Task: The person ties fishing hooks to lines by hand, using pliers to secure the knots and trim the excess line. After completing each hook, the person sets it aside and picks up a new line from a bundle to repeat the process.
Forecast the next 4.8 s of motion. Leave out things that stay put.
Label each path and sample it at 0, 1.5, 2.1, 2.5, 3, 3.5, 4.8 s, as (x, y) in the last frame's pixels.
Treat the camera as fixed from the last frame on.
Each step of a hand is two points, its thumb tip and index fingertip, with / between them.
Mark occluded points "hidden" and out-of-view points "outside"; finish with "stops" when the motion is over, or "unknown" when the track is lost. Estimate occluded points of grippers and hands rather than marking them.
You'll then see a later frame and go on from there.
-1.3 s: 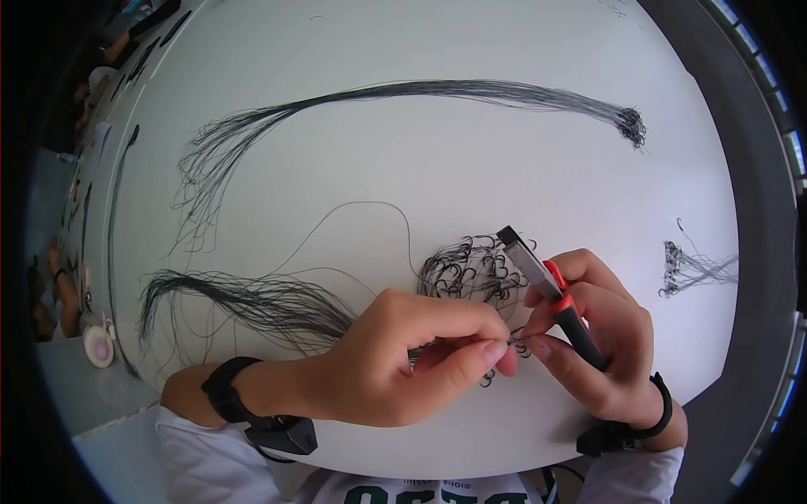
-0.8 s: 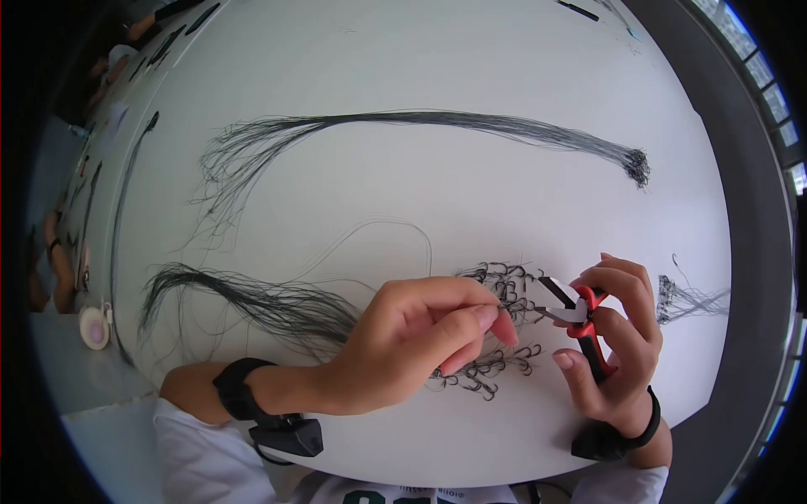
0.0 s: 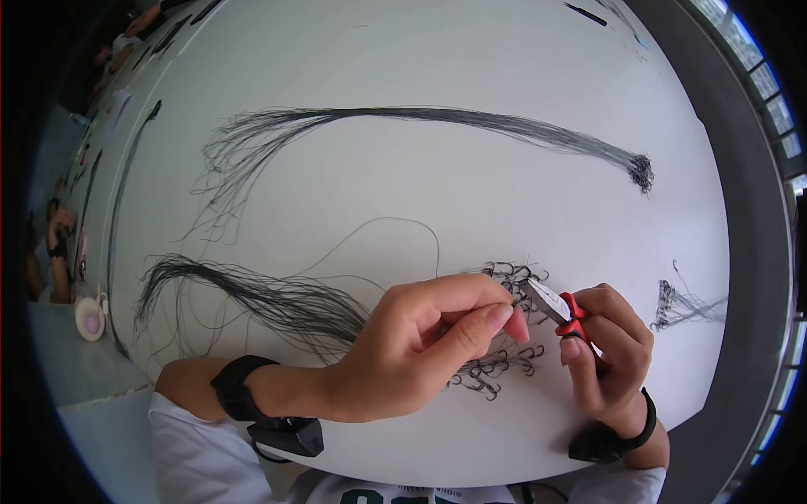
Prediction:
red-handled pliers: (567, 316) (564, 270) stops
fishing line with hook: (518, 301) (551, 380) (540, 351) (492, 196) (447, 150) (422, 152) (439, 162)
left hand: (499, 313)/(514, 336) (519, 375)/(517, 397) (506, 344)/(516, 347) (394, 195)/(454, 210) (260, 127)/(269, 163) (277, 137)/(272, 123) (504, 359)/(508, 344)
right hand: (553, 342)/(572, 335) (550, 385)/(541, 384) (540, 351)/(535, 362) (620, 285)/(610, 286) (657, 209)/(650, 207) (638, 190)/(633, 184) (539, 341)/(538, 331)

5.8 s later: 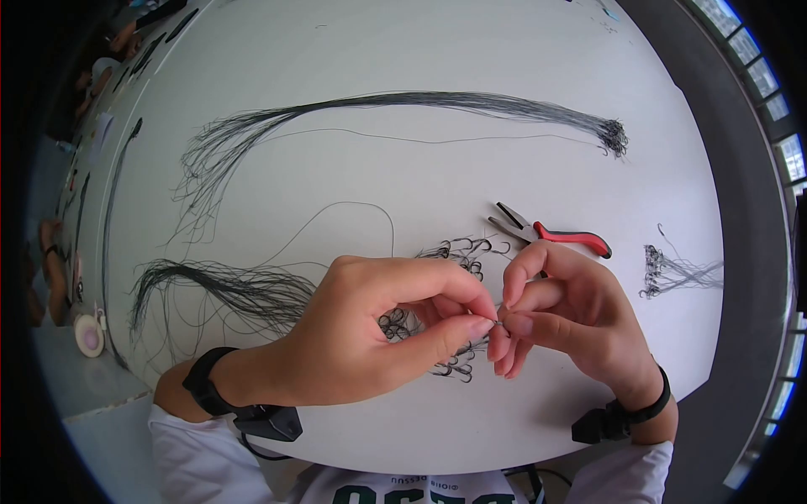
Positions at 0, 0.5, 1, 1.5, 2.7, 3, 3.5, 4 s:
fishing line with hook: (498, 323) (497, 318) (495, 322) (501, 322) (490, 328) (499, 327) (494, 332) (481, 323)
left hand: (461, 327)/(477, 315) (457, 316)/(475, 310) (459, 322)/(477, 316) (456, 325)/(476, 315) (452, 335)/(476, 325) (457, 327)/(475, 326) (456, 338)/(472, 326) (372, 178)/(450, 243)
right hand: (518, 320)/(505, 300) (520, 324)/(516, 300) (513, 325)/(522, 305) (520, 327)/(518, 305) (516, 334)/(512, 317) (514, 328)/(518, 314) (516, 334)/(517, 330) (517, 322)/(515, 319)

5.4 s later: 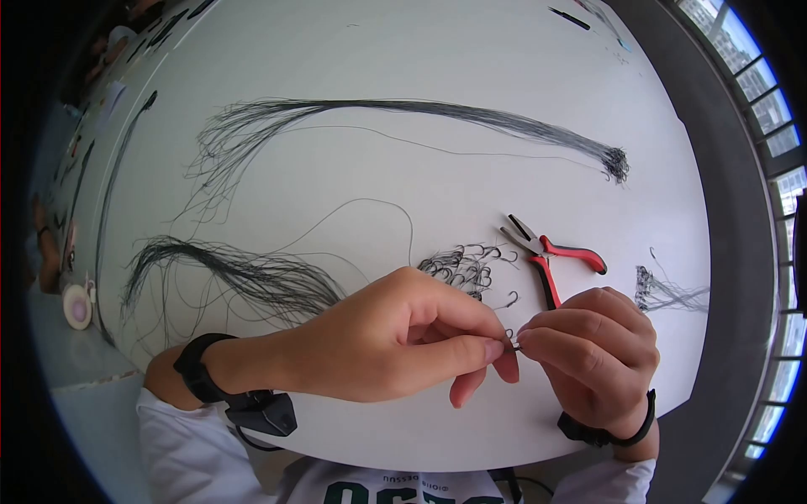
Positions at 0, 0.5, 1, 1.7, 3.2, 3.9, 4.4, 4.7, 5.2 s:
red-handled pliers: (540, 249) (540, 249) (540, 249) (540, 249) (556, 287) (550, 298) (549, 294) (549, 292) (556, 251)
fishing line with hook: (512, 346) (510, 347) (512, 332) (510, 326) (494, 261) (499, 283) (494, 273) (498, 278) (503, 287)
left hand: (486, 356)/(506, 369) (485, 358)/(499, 367) (475, 343)/(490, 345) (492, 331)/(507, 353) (465, 268)/(491, 306) (479, 288)/(499, 318) (471, 283)/(483, 317) unknown
right hand: (528, 350)/(532, 336) (524, 345)/(527, 329) (530, 340)/(535, 328) (529, 330)/(538, 316) (523, 322)/(555, 299) (525, 322)/(554, 311) unknown

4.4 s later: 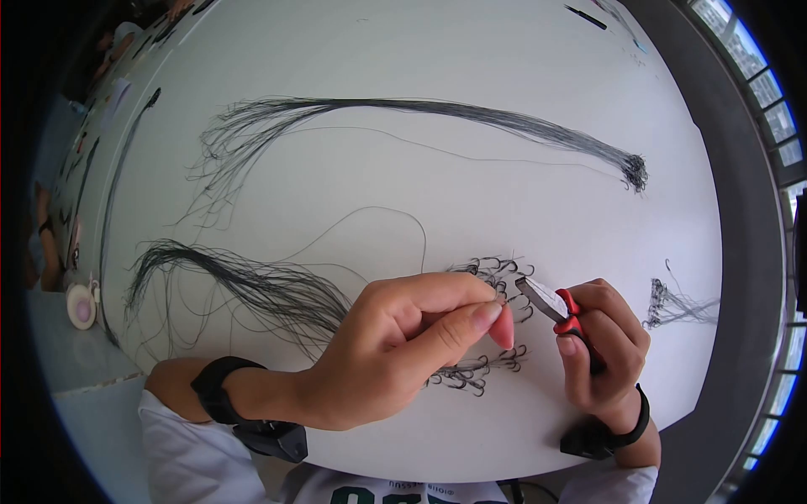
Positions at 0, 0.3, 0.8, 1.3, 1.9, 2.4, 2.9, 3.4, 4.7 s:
red-handled pliers: (567, 317) (566, 315) (574, 267) (566, 260) stops
fishing line with hook: (512, 299) (514, 298) (518, 313) (528, 360) (522, 373) (517, 359) (467, 255) (468, 155) (454, 144)

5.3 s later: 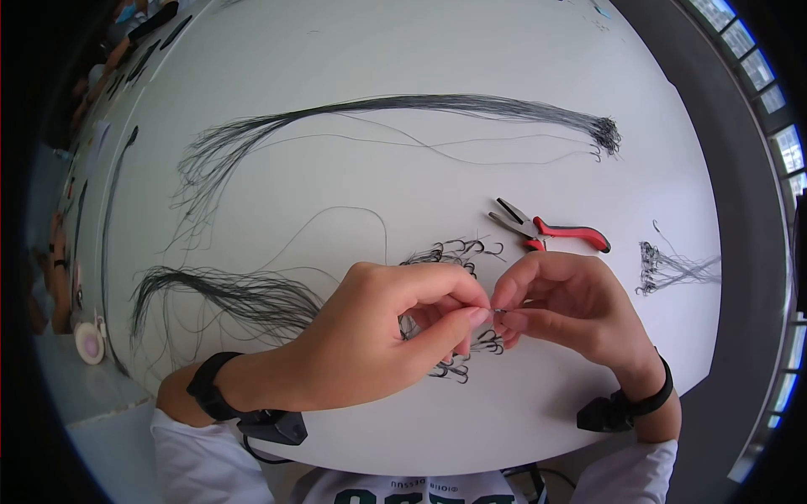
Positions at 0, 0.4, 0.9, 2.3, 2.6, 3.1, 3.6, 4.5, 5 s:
fishing line with hook: (497, 311) (504, 290) (517, 337) (493, 356) (495, 364) (491, 377) (490, 369) (497, 360) (491, 354)
left hand: (467, 321)/(478, 316) (455, 272)/(453, 313) (467, 356)/(464, 387) (462, 371)/(485, 393) (461, 375)/(479, 399) (462, 384)/(469, 405) (463, 377)/(466, 406) (434, 370)/(456, 368) (456, 372)/(467, 366)
right hand: (511, 321)/(497, 307) (522, 300)/(528, 296) (573, 296)/(579, 295) (516, 360)/(510, 340) (513, 354)/(513, 349) (511, 369)/(514, 361) (518, 365)/(506, 360) (522, 360)/(521, 354) (517, 359)/(516, 342)

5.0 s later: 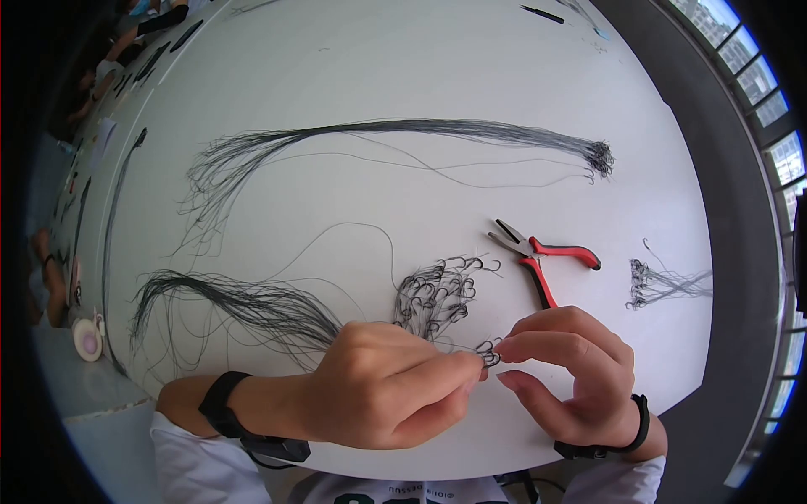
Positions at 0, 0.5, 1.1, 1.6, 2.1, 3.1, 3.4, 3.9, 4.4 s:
red-handled pliers: (530, 252) (530, 252) (547, 271) (520, 309) (521, 311) (526, 306) (529, 309) (539, 270) (534, 267)
fishing line with hook: (489, 359) (464, 306) (456, 284) (468, 296) (471, 296) (471, 294) (472, 296) (480, 320) (495, 371)
left hand: (457, 376)/(468, 370) (441, 318)/(454, 344) (437, 296)/(460, 321) (444, 305)/(463, 323) (446, 307)/(462, 324) (442, 307)/(445, 333) (444, 308)/(447, 335) (453, 331)/(461, 364) (471, 373)/(468, 414)
right hand: (512, 365)/(513, 348) (551, 301)/(573, 270) (541, 306)/(553, 294) (517, 339)/(532, 328) (520, 333)/(530, 332) (527, 325)/(538, 326) (528, 326)/(541, 328) (540, 298)/(557, 288) (500, 376)/(507, 357)

